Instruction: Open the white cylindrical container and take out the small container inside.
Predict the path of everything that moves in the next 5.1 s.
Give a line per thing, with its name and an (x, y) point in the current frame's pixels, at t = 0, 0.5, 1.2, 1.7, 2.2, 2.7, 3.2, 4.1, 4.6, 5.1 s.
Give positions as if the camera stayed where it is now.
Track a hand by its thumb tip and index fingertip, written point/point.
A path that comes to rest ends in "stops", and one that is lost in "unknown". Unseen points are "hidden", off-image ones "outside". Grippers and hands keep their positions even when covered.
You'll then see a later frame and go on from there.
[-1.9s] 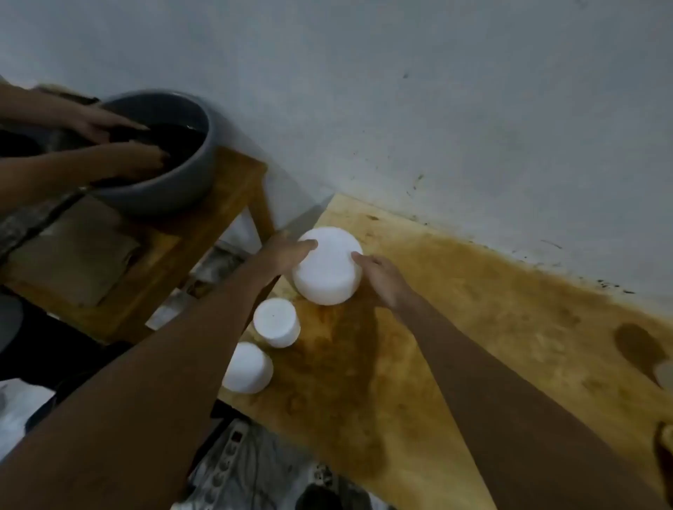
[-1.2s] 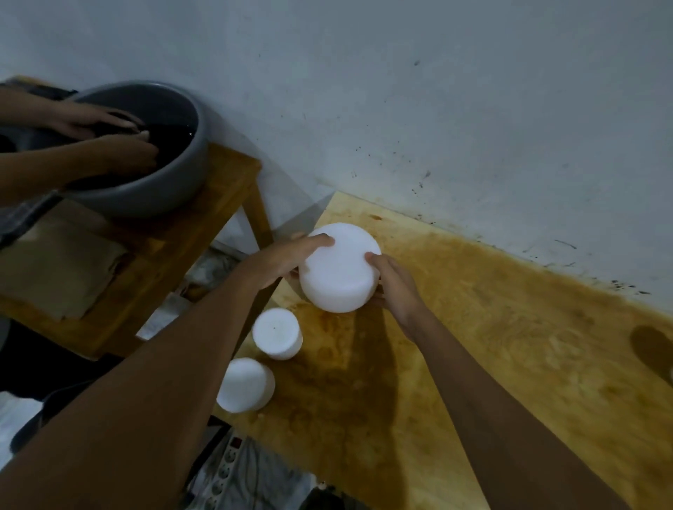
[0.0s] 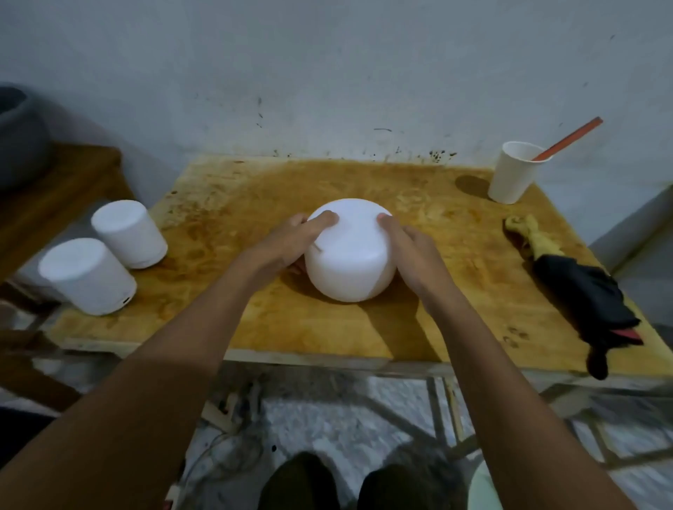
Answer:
white cylindrical container cover: (351, 249) (351, 245) (347, 240) (441, 227) (445, 252) (453, 254) stops
translucent white inner container with base: hidden hidden hidden (352, 248) (353, 250) (351, 250) (347, 247) (402, 273) (561, 420) outside
left hand: (337, 210)/(323, 223) (370, 297)/(317, 220) (366, 300)/(306, 219) (365, 301)/(321, 231) (366, 301)/(321, 232) (367, 298)/(322, 232) (366, 297)/(320, 230) (366, 327)/(343, 285) (515, 385)/(502, 377) (591, 507)/(573, 488)
right hand: (383, 214)/(376, 232) (355, 218)/(380, 199) (325, 253)/(370, 199) (437, 212)/(478, 202) (413, 255)/(478, 226) (376, 240)/(394, 237) (374, 241)/(375, 250) (447, 273)/(448, 274) (640, 446)/(613, 433) outside

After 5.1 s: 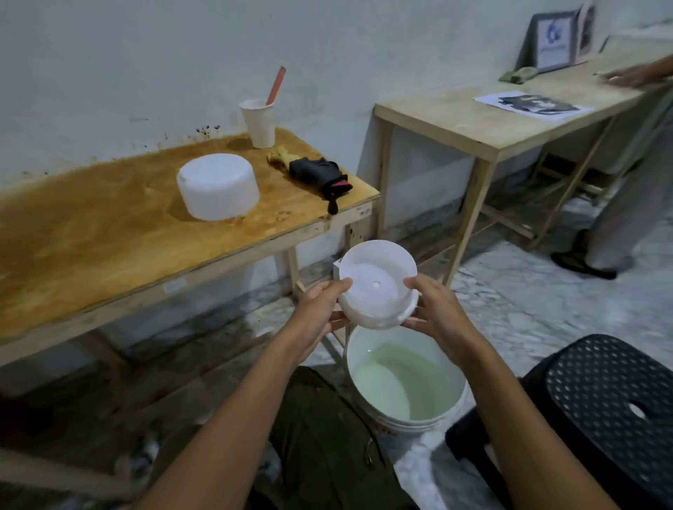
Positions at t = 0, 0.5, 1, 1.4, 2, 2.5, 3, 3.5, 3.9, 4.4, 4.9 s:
translucent white inner container with base: (376, 283) (404, 317) (417, 329) (418, 324) (412, 323) (407, 323) (409, 323) (407, 329) (404, 327) (369, 286) (247, 223)
left hand: (351, 280)/(350, 283) (373, 312)/(370, 322) (355, 364)/(356, 359) (349, 365)/(352, 357) (348, 368)/(343, 343) (348, 368)/(344, 342) (348, 368)/(344, 342) (349, 367)/(344, 343) (393, 348)/(373, 314) (376, 312)/(350, 261) (260, 240)/(217, 190)
right hand: (403, 279)/(399, 274) (418, 323)/(425, 312) (416, 334)/(447, 318) (412, 341)/(437, 312) (413, 352)/(421, 316) (413, 353)/(416, 316) (410, 352)/(421, 316) (406, 356)/(421, 320) (422, 324)/(427, 328) (399, 269)/(392, 271) (280, 187)/(273, 196)

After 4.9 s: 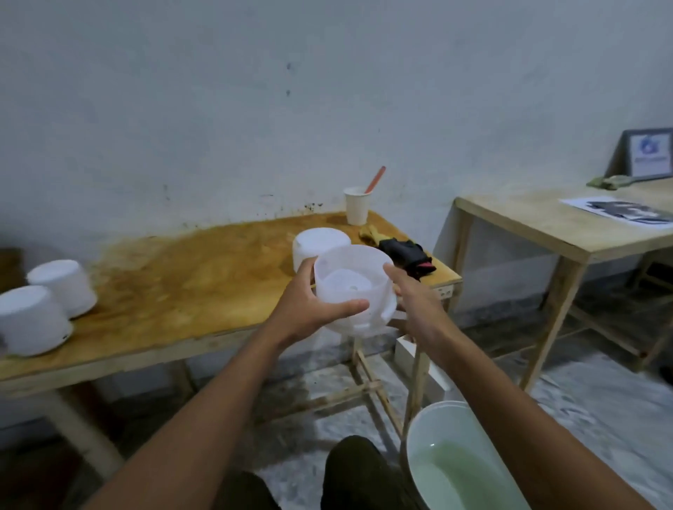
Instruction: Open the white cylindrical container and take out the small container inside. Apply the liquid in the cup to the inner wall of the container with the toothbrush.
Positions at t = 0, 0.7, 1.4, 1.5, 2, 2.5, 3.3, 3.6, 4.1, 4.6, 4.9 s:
translucent white inner container with base: (354, 288) (253, 266) (252, 260) stops
white paper cup: (356, 206) (356, 206) (356, 206) (356, 206) (356, 206) (357, 205) (277, 177) (242, 173) (216, 152) (215, 185) (217, 194)
orange toothbrush: (372, 184) (372, 184) (372, 184) (372, 184) (372, 184) (373, 185) (296, 149) (260, 148) (239, 131) (244, 162) (249, 178)
left hand: (366, 303)/(335, 258) (268, 270)/(223, 250) (260, 206)/(218, 195) (282, 185)/(255, 175) (366, 198)/(343, 183) (368, 203)/(349, 194) (291, 172)/(271, 158) (258, 172)/(236, 155) (238, 160)/(212, 143) (233, 194)/(215, 178) (237, 202)/(219, 189)
right hand: (387, 264)/(378, 269) (276, 247)/(279, 244) (329, 202)/(326, 205) (352, 191)/(349, 196) (373, 182)/(380, 187) (369, 182)/(369, 187) (292, 145)/(290, 152) (255, 145)/(255, 152) (245, 126)/(242, 135) (252, 159)/(249, 168) (258, 175)/(258, 181)

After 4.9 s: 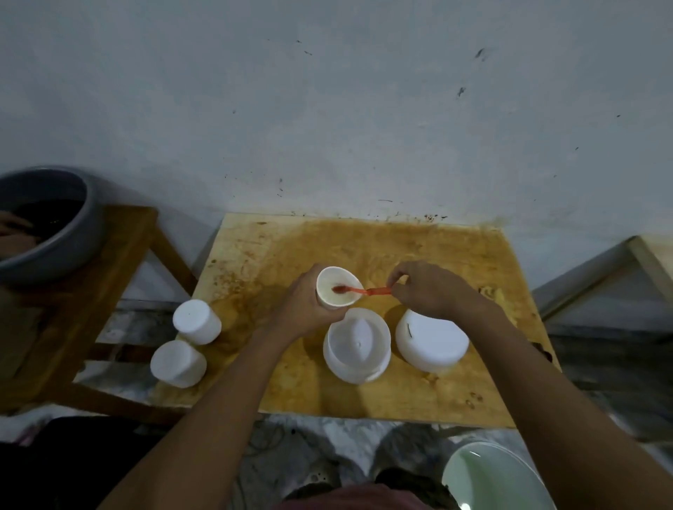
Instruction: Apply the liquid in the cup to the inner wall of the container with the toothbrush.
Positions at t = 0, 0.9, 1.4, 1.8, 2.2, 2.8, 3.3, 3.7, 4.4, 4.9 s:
white paper cup: (336, 288) (326, 315) (328, 316) (330, 316) (330, 315) (301, 304) stops
orange toothbrush: (376, 290) (391, 315) (393, 317) (394, 316) (396, 317) (393, 342) (379, 344) (380, 342) (385, 347) (380, 343)
left hand: (357, 309)/(340, 273) (335, 340)/(329, 304) (332, 340)/(328, 304) (332, 338)/(332, 301) (333, 337)/(331, 299) (320, 311)/(296, 285) (328, 314)/(296, 292) (324, 300)/(290, 284) (332, 338)/(328, 328) (327, 339)/(324, 330)
right hand: (388, 283)/(386, 286) (409, 318)/(410, 328) (409, 320)/(410, 329) (410, 317)/(411, 327) (411, 318)/(412, 329) (408, 344)/(409, 349) (394, 349)/(395, 347) (394, 349)/(386, 337) (400, 350)/(389, 339) (394, 346)/(379, 332)

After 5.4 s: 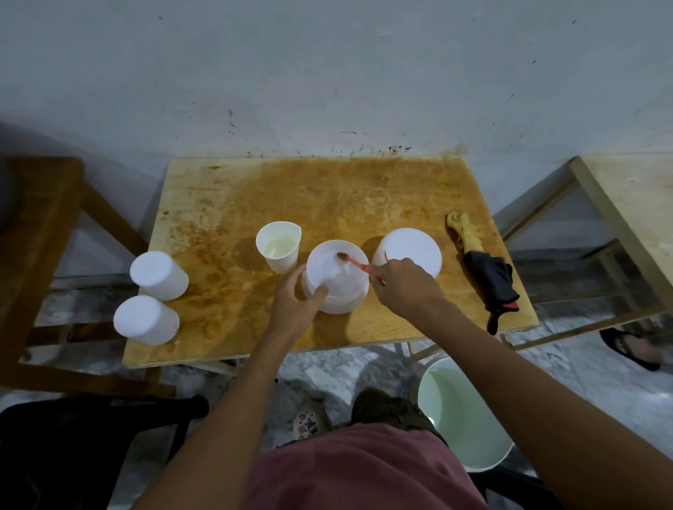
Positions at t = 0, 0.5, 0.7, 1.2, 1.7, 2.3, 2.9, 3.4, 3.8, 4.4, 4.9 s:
orange toothbrush: (367, 268) (360, 272) (379, 274) (360, 277) (365, 276) (375, 284) (341, 292) (339, 263) (347, 256) (369, 244) (381, 257)
left hand: (328, 282)/(310, 264) (351, 309)/(316, 260) stops
right hand: (375, 270)/(362, 263) (370, 272)/(360, 265) (383, 269)/(392, 267) (373, 282)/(358, 274) (375, 279)/(362, 270) (378, 278)/(381, 278) (354, 290)/(363, 305) (349, 271)/(342, 264) (359, 261)/(352, 260) (375, 241)/(371, 237) (388, 250)/(390, 251)

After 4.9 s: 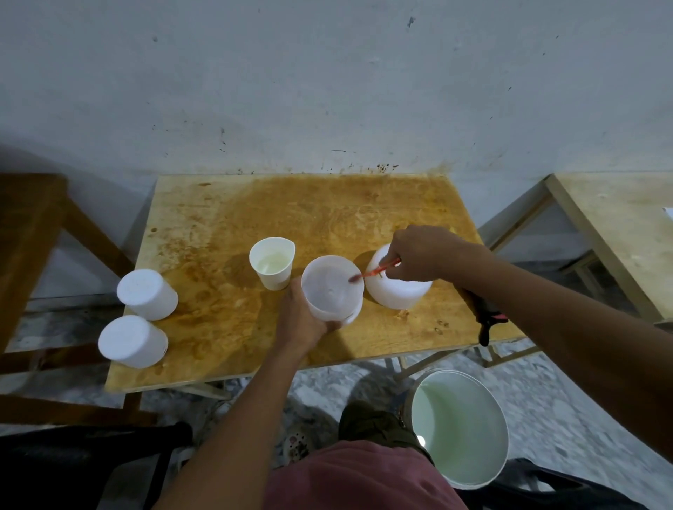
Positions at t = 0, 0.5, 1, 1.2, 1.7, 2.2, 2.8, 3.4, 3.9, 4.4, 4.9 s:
orange toothbrush: (375, 271) (364, 286) (347, 285) (365, 279) (364, 287) (354, 304) (350, 307) (353, 272) (341, 305) (320, 281) (325, 263)
left hand: (348, 322)/(309, 275) (348, 322)/(308, 275) (343, 322)/(312, 276) (345, 321)/(309, 275) (345, 322)/(310, 276) (347, 316)/(312, 275) (348, 314)/(313, 276) (345, 323)/(306, 276) (346, 315)/(308, 279) (350, 322)/(314, 287) (345, 324)/(307, 279)
right hand: (383, 264)/(384, 265) (378, 292)/(359, 282) (358, 289)/(342, 277) (372, 278)/(366, 273) (374, 291)/(361, 285) (367, 310)/(355, 299) (364, 307)/(346, 297) (375, 278)/(357, 269) (351, 296)/(368, 307) (337, 286)/(331, 282) (347, 263)/(357, 245)

